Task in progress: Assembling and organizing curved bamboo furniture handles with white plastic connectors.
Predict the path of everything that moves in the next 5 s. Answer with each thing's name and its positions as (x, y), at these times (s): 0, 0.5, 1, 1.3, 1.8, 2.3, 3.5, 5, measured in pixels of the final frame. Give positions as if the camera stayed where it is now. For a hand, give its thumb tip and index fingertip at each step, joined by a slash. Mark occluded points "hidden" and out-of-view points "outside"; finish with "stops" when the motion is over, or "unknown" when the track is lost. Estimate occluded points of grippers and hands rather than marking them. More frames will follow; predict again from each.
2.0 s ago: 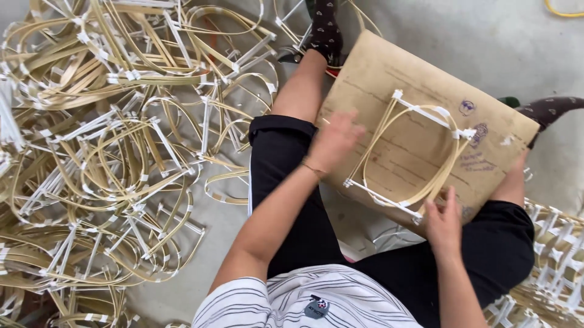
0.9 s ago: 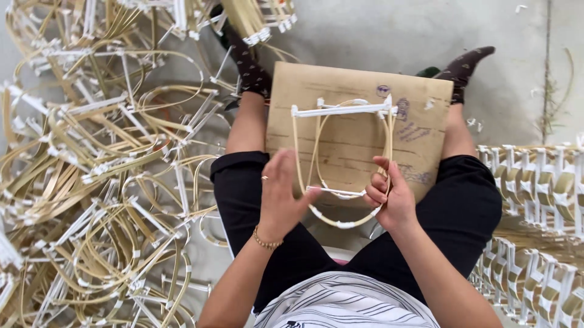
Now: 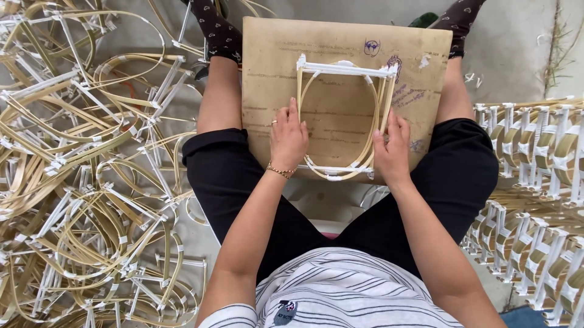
curved bamboo handle with white crossbar: hidden (186, 167) (190, 167) (110, 174) (275, 165) (313, 156) (359, 194) (356, 124)
left hand: (303, 122)/(291, 98) (183, 158)/(175, 153) (211, 187)/(210, 184) (124, 205)/(125, 198) (210, 183)/(249, 181) (253, 171)/(269, 189) (300, 201)/(308, 214) (215, 194)/(207, 194)
right hand: (377, 131)/(390, 107) (396, 136)/(404, 113) (387, 142)/(388, 122) (351, 158)/(343, 144) (325, 169)/(329, 142) (375, 169)/(378, 145) (437, 142)/(413, 135) (393, 157)/(405, 130)

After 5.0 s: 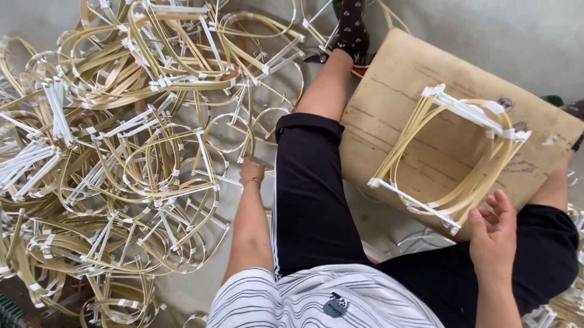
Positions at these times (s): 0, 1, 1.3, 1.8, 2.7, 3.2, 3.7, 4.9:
curved bamboo handle with white crossbar: (248, 128) (440, 162) (458, 152) (452, 156) (449, 156) (463, 158) stops
curved bamboo handle with white crossbar: hidden hidden hidden hidden hidden hidden (249, 109) (323, 110)
left hand: (260, 163)/(251, 159) (364, 138)/(369, 154) (401, 140)/(399, 121) (398, 144)/(399, 122) (393, 145)/(394, 117) (397, 136)/(387, 103) (259, 150)/(245, 141) (260, 165)/(257, 142)
right hand: (473, 210)/(497, 191) (452, 217)/(481, 194) (459, 208)/(483, 187) (460, 207)/(482, 190) (463, 196)/(487, 177) (475, 194)/(503, 177) (491, 206)/(513, 192) (393, 200)/(422, 161)

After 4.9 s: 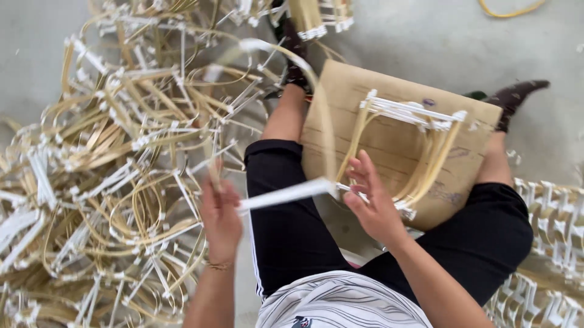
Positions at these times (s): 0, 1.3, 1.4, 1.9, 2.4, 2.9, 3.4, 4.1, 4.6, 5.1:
curved bamboo handle with white crossbar: (272, 128) (399, 152) (400, 154) (400, 154) (400, 154) (400, 154) (400, 154) (400, 154) hidden hidden
curved bamboo handle with white crossbar: hidden hidden hidden (233, 196) (233, 196) (244, 96) (406, 194) (404, 168) (407, 144) (415, 149)
left hand: (228, 185)/(223, 166) (354, 162)/(349, 140) (339, 158)/(330, 136) (256, 199)/(252, 200) (265, 213)/(265, 207) (269, 192)/(260, 186) (359, 186)/(346, 159) (354, 147)/(351, 124) (360, 136)/(359, 110) (255, 121)/(249, 122)
right hand: (349, 192)/(363, 154) (424, 193)/(432, 177) (430, 193)/(442, 176) (439, 184)/(457, 163) (444, 188)/(463, 166) (458, 198)/(442, 173) (465, 206)/(447, 221) (430, 203)/(447, 174) (436, 171)/(460, 148) (472, 186)/(488, 167)

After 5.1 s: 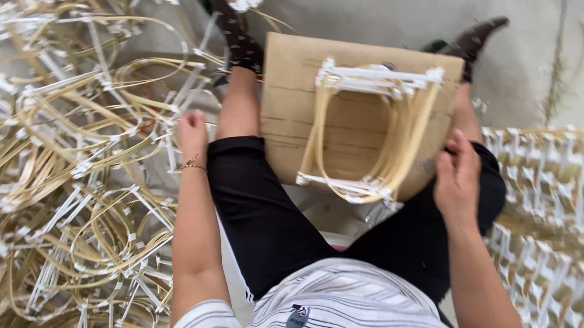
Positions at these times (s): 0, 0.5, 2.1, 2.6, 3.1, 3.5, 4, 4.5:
curved bamboo handle with white crossbar: hidden hidden (157, 83) (163, 160) (249, 139) (372, 141) (386, 124) (383, 131)
left hand: (210, 115)/(205, 117) (226, 141)/(238, 142) (186, 105)/(163, 96) (151, 194)/(140, 181) (209, 200)/(181, 166) (311, 154)/(296, 120) (326, 131)/(322, 100) (312, 123)/(282, 93)
right hand: (442, 156)/(457, 133) (477, 149)/(485, 136) unknown

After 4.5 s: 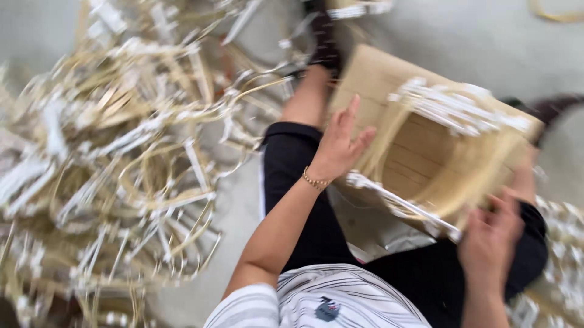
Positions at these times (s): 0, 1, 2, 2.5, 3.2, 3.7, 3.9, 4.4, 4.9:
curved bamboo handle with white crossbar: hidden (214, 138) (393, 320) (399, 265) (406, 199) (416, 228) (419, 236) (435, 261) (514, 281)
curved bamboo handle with white crossbar: hidden (214, 134) outside (510, 326) outside outside outside outside outside
left hand: (371, 132)/(354, 96) (229, 155)/(223, 159) (310, 258)/(310, 276) (387, 150)/(375, 126) (396, 199)/(394, 204) (399, 209)/(392, 216) (402, 216)/(395, 222) (418, 248)/(421, 247) (446, 259)/(457, 242)
right hand: (472, 211)/(504, 192) (478, 241)/(485, 222) outside outside (554, 300)/(545, 283) (537, 284)/(538, 272) (527, 258)/(549, 257) (519, 210)/(578, 207) (545, 214)/(545, 205)

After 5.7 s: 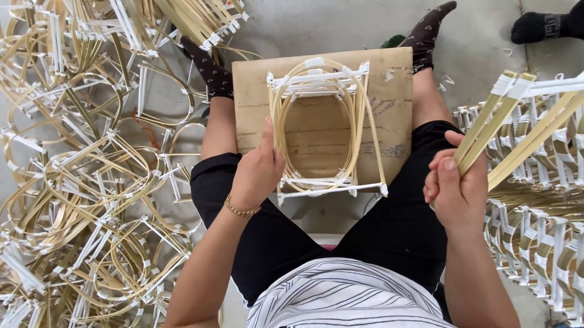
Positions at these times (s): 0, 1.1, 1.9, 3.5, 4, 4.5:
curved bamboo handle with white crossbar: (520, 128) (388, 170) (365, 146) (312, 138) stops
curved bamboo handle with white crossbar: hidden hidden hidden (191, 203) (169, 199) (222, 249)
left hand: (278, 151)/(264, 118) (260, 133)/(264, 105) (326, 176)/(243, 109) (226, 225)/(225, 220) (166, 225)/(150, 207) (181, 272)/(160, 275)
right hand: (448, 158)/(452, 137) (363, 252)/(341, 229) (424, 182)/(406, 147) unknown

